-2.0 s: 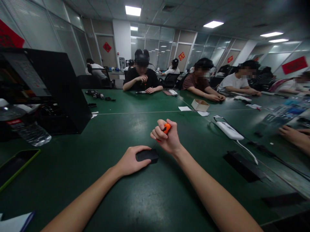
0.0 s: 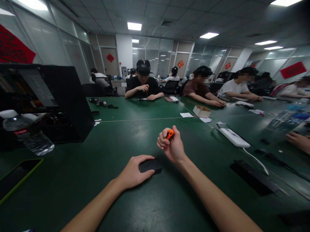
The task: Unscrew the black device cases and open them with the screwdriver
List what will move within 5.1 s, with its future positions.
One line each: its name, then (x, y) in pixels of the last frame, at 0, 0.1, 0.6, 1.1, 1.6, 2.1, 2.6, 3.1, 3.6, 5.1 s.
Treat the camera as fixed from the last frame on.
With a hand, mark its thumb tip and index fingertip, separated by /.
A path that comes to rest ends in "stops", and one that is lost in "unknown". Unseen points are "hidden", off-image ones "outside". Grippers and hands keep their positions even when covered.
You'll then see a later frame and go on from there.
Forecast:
orange and black screwdriver: (169, 137) (169, 138) (169, 138) (165, 142) (155, 138) (159, 137) (163, 140) (155, 149) (154, 152) (184, 149)
black case cover: (150, 165) (150, 165) (150, 165) (149, 165) (150, 168) (151, 167) (150, 168) (147, 169) (145, 170) (153, 165)
left hand: (153, 171)/(155, 160) (154, 171)/(156, 160) (153, 172)/(155, 161) (154, 171)/(156, 161) (155, 173)/(157, 164) (154, 174)/(157, 163) (154, 174)/(157, 164) (154, 173)/(155, 169) (152, 167)/(155, 172) (158, 170)/(157, 161)
right hand: (176, 123)/(166, 137) (180, 126)/(166, 137) (177, 126)/(167, 138) (174, 134)/(161, 140) (152, 140)/(151, 146) (154, 143)/(155, 139) (156, 147)/(153, 146) (150, 158)/(145, 156) (148, 159)/(145, 149) (186, 137)/(191, 139)

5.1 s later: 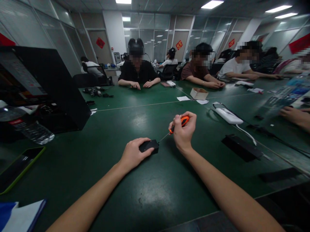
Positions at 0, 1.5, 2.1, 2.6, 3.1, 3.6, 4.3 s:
orange and black screwdriver: (175, 127) (167, 133) (163, 132) (160, 132) stops
left hand: (152, 149)/(151, 141) (152, 148)/(151, 140) (153, 149)/(151, 141) (153, 151)/(153, 141) (152, 150)/(151, 141) (149, 149)/(147, 140) (143, 150)/(142, 143)
right hand: (177, 115)/(182, 117) (171, 119)/(172, 124) (167, 123)/(167, 125) (162, 123)/(164, 125) (160, 124)/(163, 126) (159, 123)/(165, 127) (158, 124)/(163, 128)

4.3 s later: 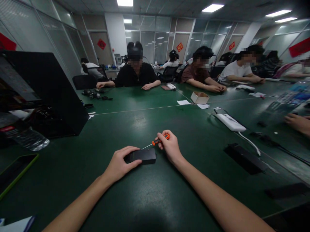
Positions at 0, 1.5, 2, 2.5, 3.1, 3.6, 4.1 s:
orange and black screwdriver: (158, 140) (152, 143) (153, 142) (155, 138) (146, 141) (140, 141) (140, 141)
black case cover: (143, 155) (144, 156) (145, 156) (141, 149) (132, 147) stops
left hand: (141, 160)/(141, 151) (141, 163)/(140, 151) (142, 163)/(142, 152) (134, 150)/(138, 151) (127, 141)/(131, 143) (124, 139)/(128, 139) (124, 140)/(128, 139)
right hand: (157, 132)/(162, 136) (152, 135)/(155, 139) (153, 134)/(157, 138) (158, 130)/(161, 135) (149, 141)/(152, 144) (145, 148)/(144, 149) (139, 170)/(138, 156)

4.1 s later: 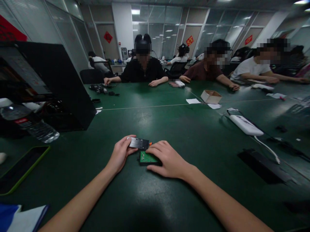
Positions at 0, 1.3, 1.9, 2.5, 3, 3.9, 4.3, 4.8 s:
black device case with green circuit board: (150, 159) (222, 137) stops
black case cover: (139, 143) (146, 151) (222, 130) (221, 132) (220, 132) (226, 133) stops
black device case: (263, 166) (263, 166) (263, 166) (263, 166) (259, 162) (252, 156) (198, 172) (141, 165)
left hand: (133, 138)/(136, 136) (145, 151)/(147, 151) (142, 146)/(144, 142) (142, 146)/(144, 144) (143, 146)/(145, 147) (143, 146)/(146, 149) (146, 151)/(150, 153) (140, 144)/(148, 147)
right hand: (148, 169)/(146, 155) (151, 150)/(147, 147) (220, 125)/(223, 121) (225, 130)/(225, 127) (226, 131)/(224, 128) (244, 142)/(249, 141) (195, 169)/(195, 156) (138, 178)/(130, 162)

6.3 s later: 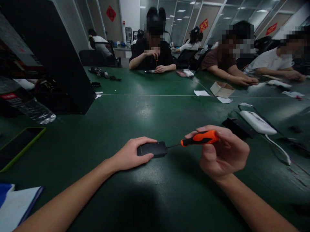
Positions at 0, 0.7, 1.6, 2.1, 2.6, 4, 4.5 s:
orange and black screwdriver: (195, 139) (185, 131) (189, 131) (193, 135) (194, 146) (193, 127) (192, 132)
right hand: (202, 145)/(218, 134) (177, 140)/(192, 120) (175, 141)/(181, 118) (173, 143)/(185, 122) (171, 148)/(179, 135) (178, 135)/(193, 113) (180, 138)/(206, 123)

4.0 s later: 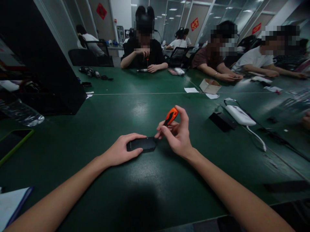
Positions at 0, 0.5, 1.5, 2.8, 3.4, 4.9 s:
orange and black screwdriver: (169, 120) (171, 125) (155, 164) (158, 118) (164, 133) (154, 128)
right hand: (163, 130)/(174, 108) (164, 132)/(184, 117) (154, 177)/(145, 155) (151, 129)/(160, 102) (153, 136)/(153, 124) (151, 139)/(161, 114)

